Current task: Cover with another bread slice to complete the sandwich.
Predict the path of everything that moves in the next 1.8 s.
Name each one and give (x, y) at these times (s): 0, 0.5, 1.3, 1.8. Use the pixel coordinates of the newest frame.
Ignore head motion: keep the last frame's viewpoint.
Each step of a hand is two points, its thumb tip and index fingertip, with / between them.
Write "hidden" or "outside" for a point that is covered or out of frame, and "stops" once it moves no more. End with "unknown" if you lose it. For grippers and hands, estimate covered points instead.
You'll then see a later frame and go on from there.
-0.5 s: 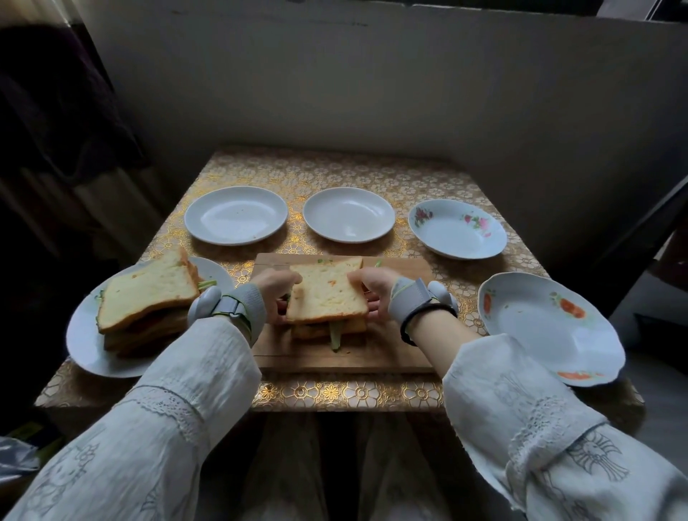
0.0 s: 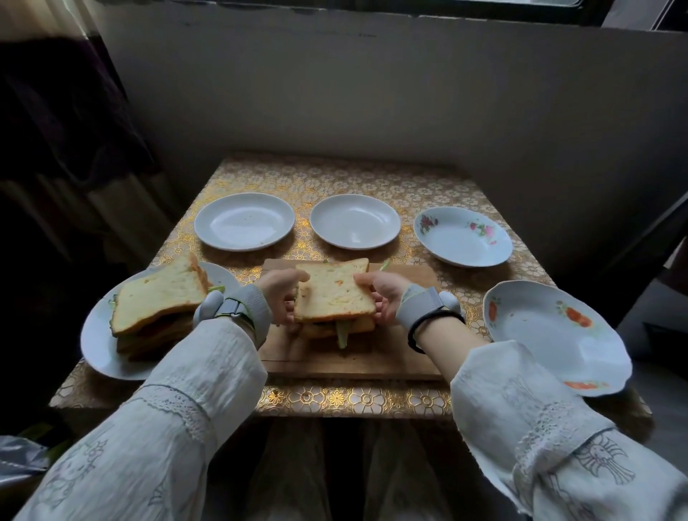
sandwich with lettuce: (334, 297) (240, 244) (169, 286) (171, 287)
left hand: (311, 281)/(306, 287) (210, 226)/(210, 225) (115, 256)/(120, 277) (110, 284)/(124, 293)
right hand: (350, 283)/(351, 286) (263, 231)/(266, 235) (178, 250)/(204, 261) (199, 265)/(208, 268)

